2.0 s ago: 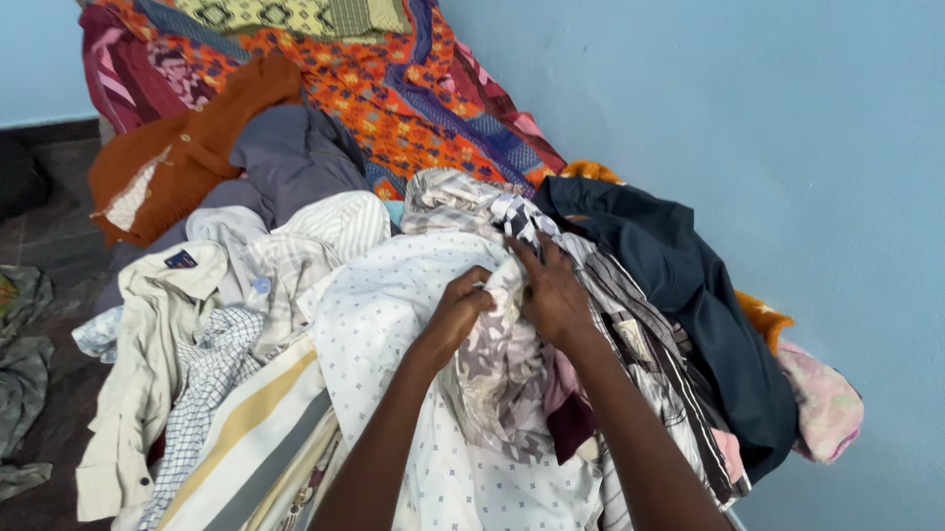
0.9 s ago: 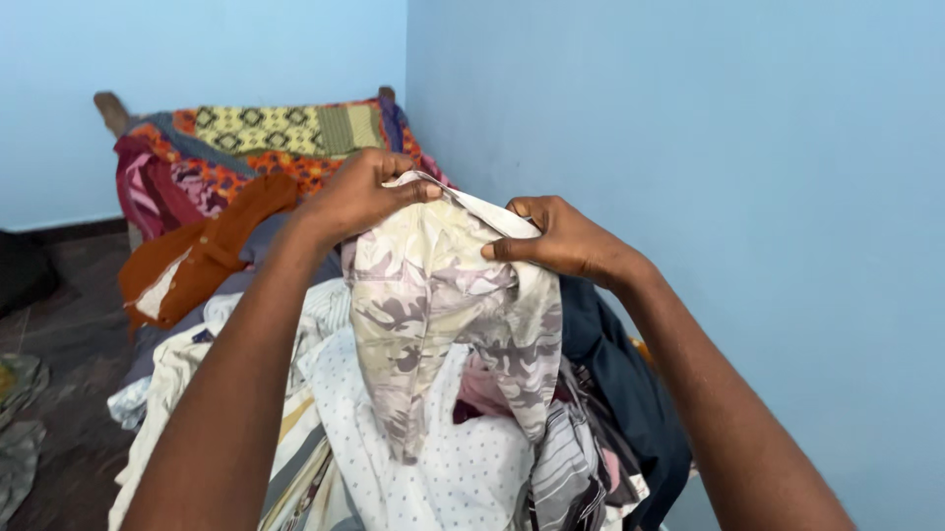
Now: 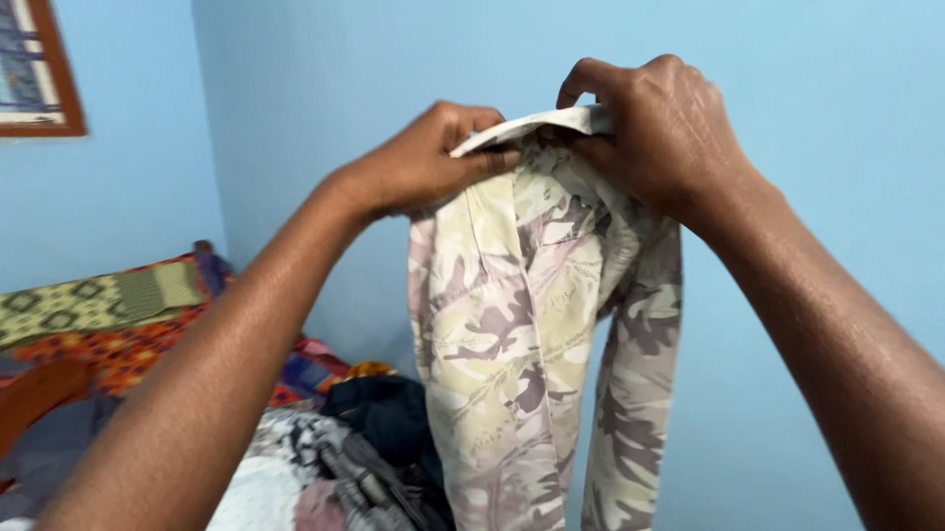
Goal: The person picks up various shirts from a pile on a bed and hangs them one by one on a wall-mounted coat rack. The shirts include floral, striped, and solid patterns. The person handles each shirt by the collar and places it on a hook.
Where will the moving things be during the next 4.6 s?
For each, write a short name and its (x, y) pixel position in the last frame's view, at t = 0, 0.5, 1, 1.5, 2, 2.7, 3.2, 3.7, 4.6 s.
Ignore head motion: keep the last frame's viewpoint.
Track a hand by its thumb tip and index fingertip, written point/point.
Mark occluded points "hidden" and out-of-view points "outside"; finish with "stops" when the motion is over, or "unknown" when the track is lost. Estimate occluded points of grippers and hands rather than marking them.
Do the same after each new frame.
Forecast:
cream and mauve floral shirt: (532, 332) (642, 159) (682, 121) (699, 101) (705, 78) (711, 57) (732, 55) (730, 63) (737, 91)
left hand: (520, 163)/(513, 167) outside outside outside outside outside outside outside (745, 1)/outside
right hand: (569, 132)/(573, 103) outside outside outside outside outside outside outside (800, 0)/outside

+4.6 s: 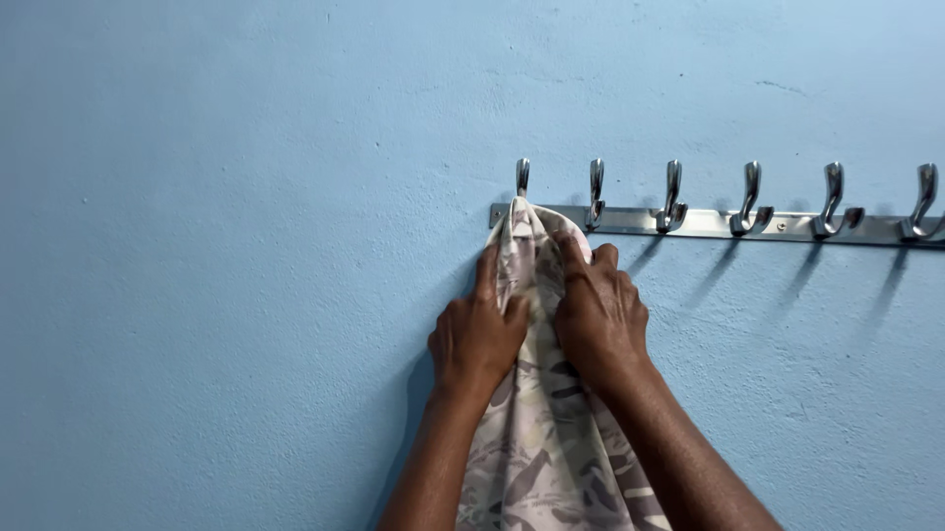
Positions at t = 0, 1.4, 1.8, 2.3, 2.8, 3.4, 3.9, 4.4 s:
cream and mauve floral shirt: (543, 406) (485, 506) stops
left hand: (524, 301)/(489, 246) (494, 431)/(523, 336) (353, 417)/(440, 332) outside unknown
right hand: (583, 302)/(566, 236) (619, 382)/(571, 296) (518, 437)/(474, 339) outside unknown

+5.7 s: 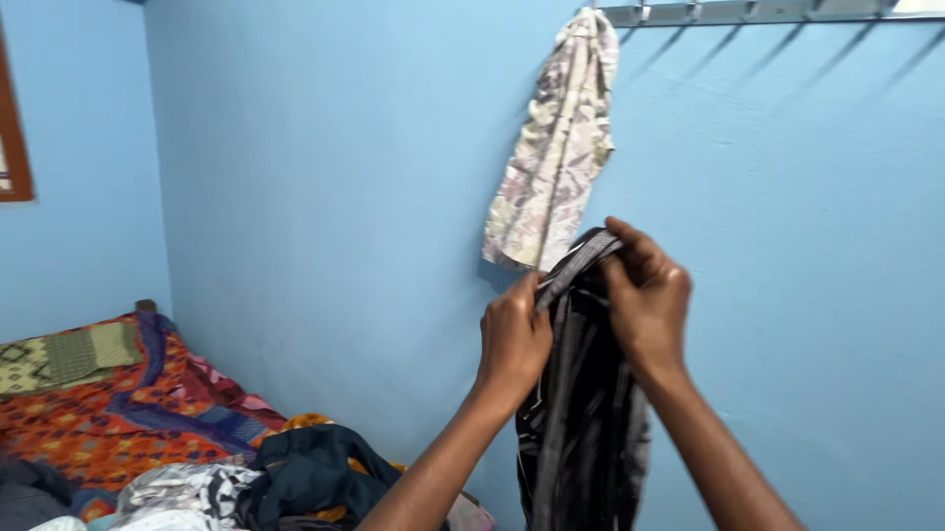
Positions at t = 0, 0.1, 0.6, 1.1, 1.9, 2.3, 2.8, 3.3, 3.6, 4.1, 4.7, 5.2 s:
black and grey striped shirt: (583, 398) (633, 410) (733, 400) (678, 270) (618, 168) (637, 124) (621, 110) (632, 108) (632, 113) (637, 129) (633, 138) (619, 156)
left hand: (543, 303)/(546, 269) (564, 296)/(575, 268) (779, 233)/(863, 217) (651, 141)/(701, 127) (571, 81)/(615, 63) (583, 38)/(622, 6) (575, 48)/(604, 7) (609, 28)/outside (611, 30)/outside (601, 61)/(615, 23) (593, 120)/(598, 61) (546, 127)/(554, 116)
right hand: (609, 260)/(612, 224) (659, 249)/(660, 219) (917, 211)/(941, 206) (755, 166)/(762, 133) (688, 60)/(663, 29) (709, 10)/outside (679, 24)/outside (682, 9)/outside (671, 17)/outside (665, 38)/(664, 9) (671, 93)/(671, 57) (689, 119)/(690, 73)

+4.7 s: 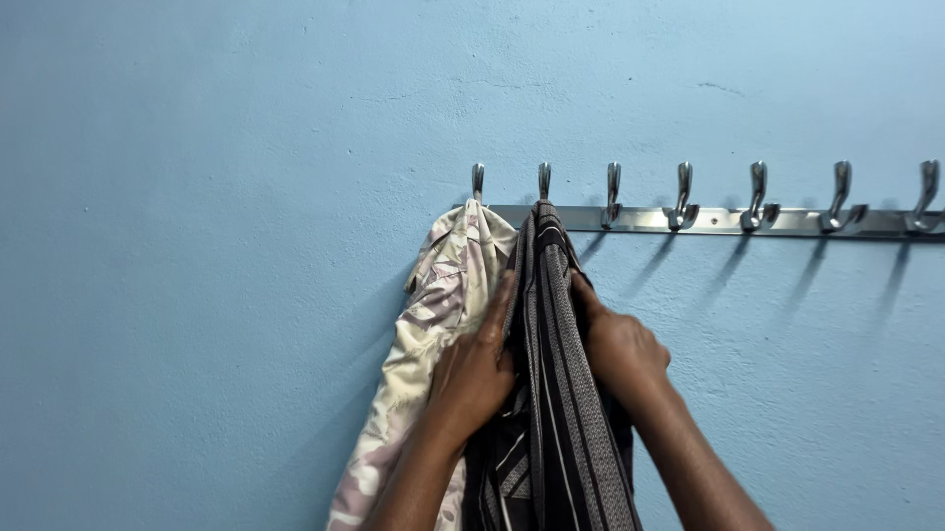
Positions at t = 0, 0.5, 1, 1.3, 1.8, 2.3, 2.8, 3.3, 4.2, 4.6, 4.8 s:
black and grey striped shirt: (549, 383) (541, 415) (545, 440) (570, 451) (591, 501) (540, 517) outside (557, 476) (557, 476) hidden hidden
left hand: (499, 363)/(497, 278) (423, 378)/(434, 356) (474, 430)/(461, 415) (485, 483)/(446, 472) outside outside outside unknown
right hand: (596, 323)/(582, 277) (642, 361)/(621, 298) (635, 472)/(612, 386) (732, 500)/(694, 409) outside outside outside outside unknown

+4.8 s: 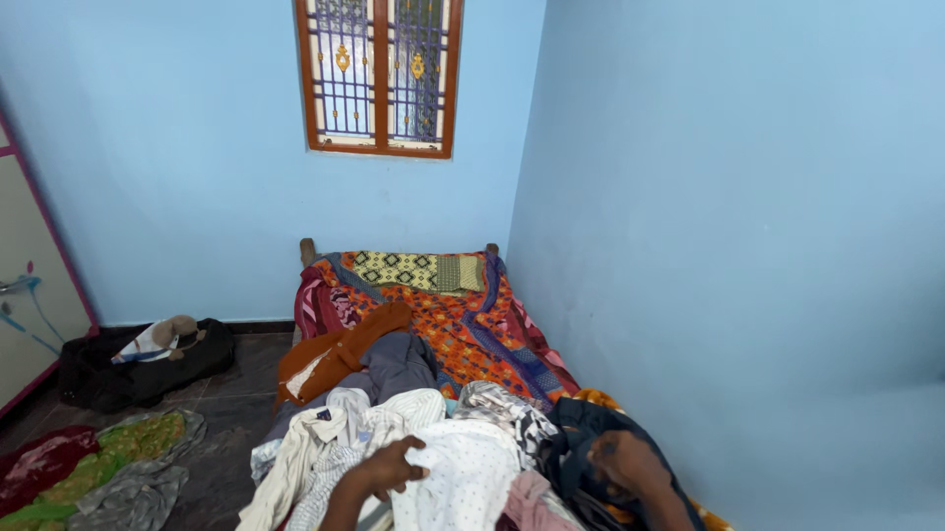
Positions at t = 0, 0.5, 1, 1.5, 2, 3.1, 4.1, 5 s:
white shirt with small dot print: (458, 475) (458, 475) (458, 475) (467, 482) (483, 522) outside outside (447, 454)
left hand: (427, 474)/(422, 449) (411, 486)/(404, 467) (404, 472)/(390, 461) (428, 465)/(412, 463) (491, 495)/(471, 491) (472, 483)/(479, 455) (412, 440)/(413, 453) (379, 360)/(377, 345)
right hand: (591, 452)/(592, 455) (481, 474)/(485, 470) (438, 504)/(452, 476) (445, 518)/(454, 495) (495, 517)/(494, 494) outside/(531, 505) (447, 489)/(464, 467) (485, 406)/(517, 396)

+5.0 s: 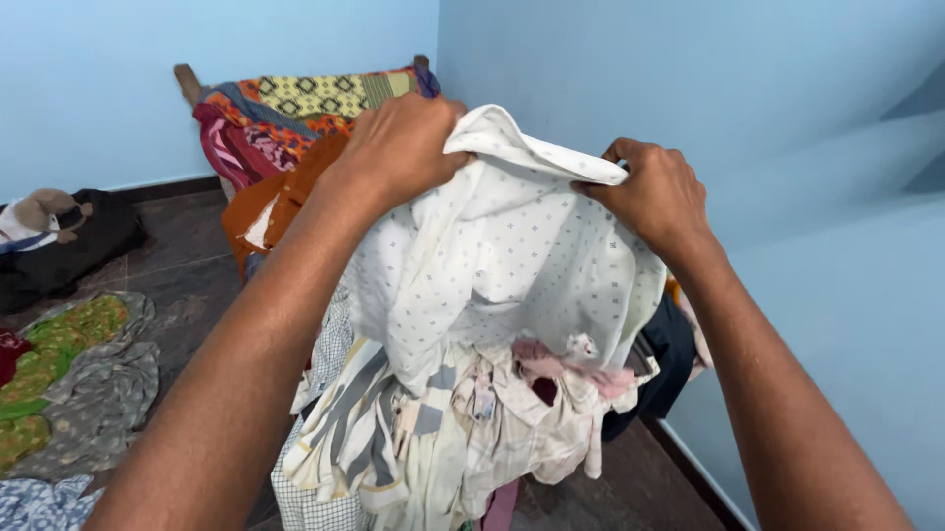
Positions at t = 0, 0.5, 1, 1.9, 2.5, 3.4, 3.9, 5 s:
white shirt with small dot print: (502, 258) (589, 229) (837, 248) outside outside outside outside outside
left hand: (465, 161)/(454, 145) outside outside outside outside outside outside outside
right hand: (577, 194)/(605, 180) (779, 44)/(801, 22) outside unknown

